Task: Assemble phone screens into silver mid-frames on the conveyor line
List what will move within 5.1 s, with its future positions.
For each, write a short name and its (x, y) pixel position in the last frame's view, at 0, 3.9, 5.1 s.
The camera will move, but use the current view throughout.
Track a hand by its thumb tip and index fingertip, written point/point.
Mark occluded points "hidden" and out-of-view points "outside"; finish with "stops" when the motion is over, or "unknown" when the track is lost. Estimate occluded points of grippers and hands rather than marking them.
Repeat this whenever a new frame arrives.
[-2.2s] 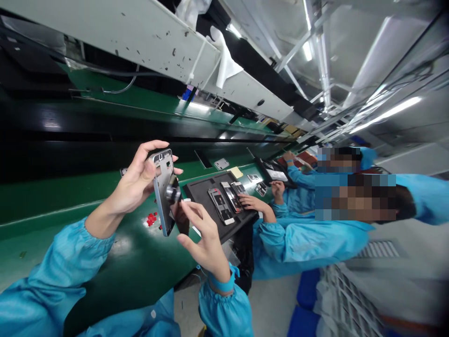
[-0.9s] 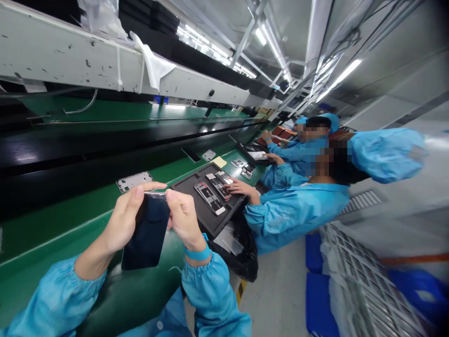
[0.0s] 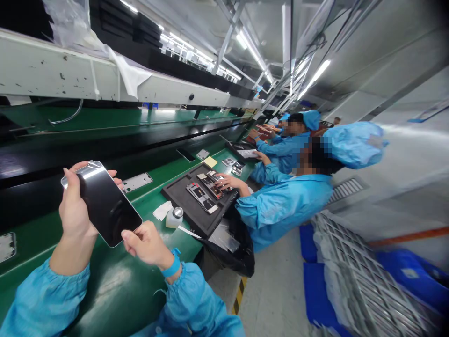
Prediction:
phone screen: (105, 203) (181, 159) (181, 159)
silver mid-frame: hidden (157, 228) (90, 262)
phone screen: hidden (159, 206) (146, 218)
left hand: (65, 166)/(89, 165) (153, 236)/(162, 203) (62, 208)/(131, 198)
right hand: (114, 232)/(127, 255) (177, 209)/(171, 191) (173, 212)/(150, 218)

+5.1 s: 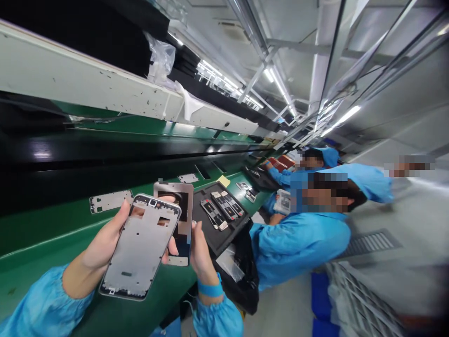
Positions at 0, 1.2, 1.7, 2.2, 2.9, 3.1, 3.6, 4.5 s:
silver mid-frame: (139, 247) (144, 211) (155, 218) (161, 225) (162, 234) (167, 255) (167, 253) (150, 217)
phone screen: (177, 221) (175, 232) (177, 234) (170, 219) (160, 234) (163, 254) (165, 253) (147, 217)
left hand: (124, 196)/(174, 200) (125, 184)/(142, 170) (151, 199)/(154, 183) (168, 211)/(166, 193) (154, 193)/(174, 199) (172, 209)/(187, 218) (170, 205)/(178, 210) (127, 179)/(144, 181)
right hand: (198, 221)/(172, 222) (176, 268)/(177, 231) (171, 273)/(174, 226) (158, 251)/(171, 214) (185, 227)/(175, 203) (196, 218)/(180, 241) (193, 219)/(179, 242) (153, 249)/(146, 273)

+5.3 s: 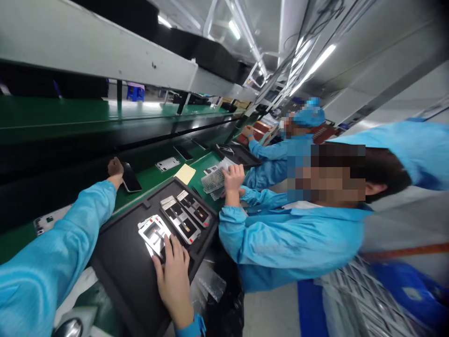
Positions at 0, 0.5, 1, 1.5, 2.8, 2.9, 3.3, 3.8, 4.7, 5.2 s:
silver mid-frame: (167, 165) (172, 162) (90, 176) outside outside outside outside outside outside outside
phone screen: (157, 238) (156, 242) (164, 240) outside outside hidden hidden hidden outside outside
left hand: (127, 155)/(122, 156) (175, 164)/(172, 159) (44, 155)/(66, 152) unknown
right hand: (156, 256)/(162, 237) (159, 259)/(172, 237) (159, 257)/(178, 238) outside outside outside unknown

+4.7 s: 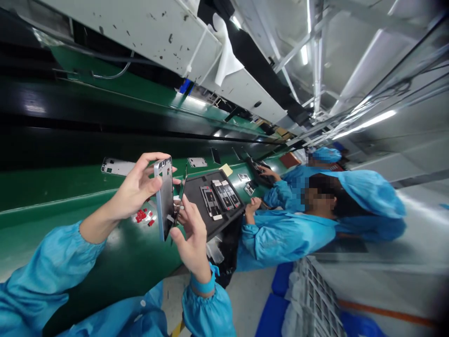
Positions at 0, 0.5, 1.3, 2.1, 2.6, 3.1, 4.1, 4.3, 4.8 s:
silver mid-frame: (164, 198) (163, 205) (167, 225) (151, 197) (144, 189) (218, 163) hidden hidden hidden
phone screen: (182, 195) (168, 194) (161, 222) (145, 196) (137, 188) (208, 162) stops
silver mid-frame: (197, 162) (197, 162) (197, 162) (197, 162) (197, 162) (197, 162) (197, 162) (197, 162) (243, 156)
left hand: (165, 176)/(168, 160) (172, 189)/(170, 166) (171, 176)/(189, 190) (119, 141)/(154, 154) (99, 142)/(143, 151) (211, 128)/(225, 138) unknown
right hand: (169, 233)/(179, 195) (160, 232)/(171, 194) unknown

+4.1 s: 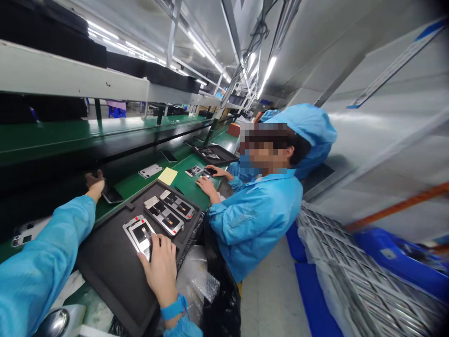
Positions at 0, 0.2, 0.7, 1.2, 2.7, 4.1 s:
silver mid-frame: (149, 171) (149, 171) (152, 172) (47, 230) outside outside
phone screen: (142, 236) (147, 243) (153, 256) (145, 260) outside outside
right hand: (141, 255)/(149, 236) (144, 259)/(155, 239) (150, 251)/(159, 244) (136, 260)/(145, 250) outside unknown

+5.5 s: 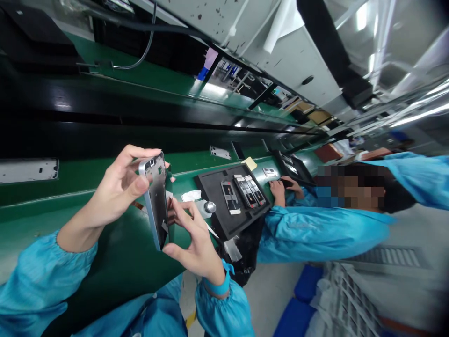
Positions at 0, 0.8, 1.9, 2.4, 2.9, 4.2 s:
silver mid-frame: (156, 200) (162, 227) (147, 201) (145, 192) (183, 204) hidden
phone screen: (170, 217) (164, 230) (148, 201) (146, 192) (187, 206) (213, 145)
phone screen: (231, 198) (231, 198) (231, 198) (231, 198) (231, 198) (238, 191)
left hand: (152, 174)/(159, 155) (168, 174)/(187, 190) (145, 155)/(141, 150) (119, 145)/(133, 145) (197, 160)/(190, 169) (237, 165)/(223, 148)
right hand: (163, 251)/(169, 198) (202, 198)/(170, 185) (164, 224)/(159, 244) (145, 229)/(147, 246) (231, 226)/(193, 211) (234, 200)/(245, 198)

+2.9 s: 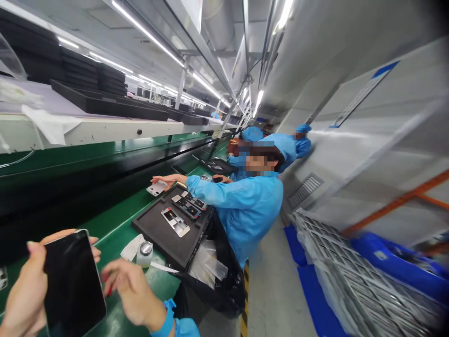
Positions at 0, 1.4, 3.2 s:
phone screen: (72, 284) (134, 193) hidden
silver mid-frame: (157, 188) (159, 198) (98, 293)
phone screen: (175, 222) (178, 218) (93, 232)
left hand: (59, 236)/(86, 237) (162, 198)/(148, 190) (63, 268)/(97, 236)
right hand: (117, 276)/(102, 279) (179, 228)/(187, 220) (110, 236)/(105, 215)

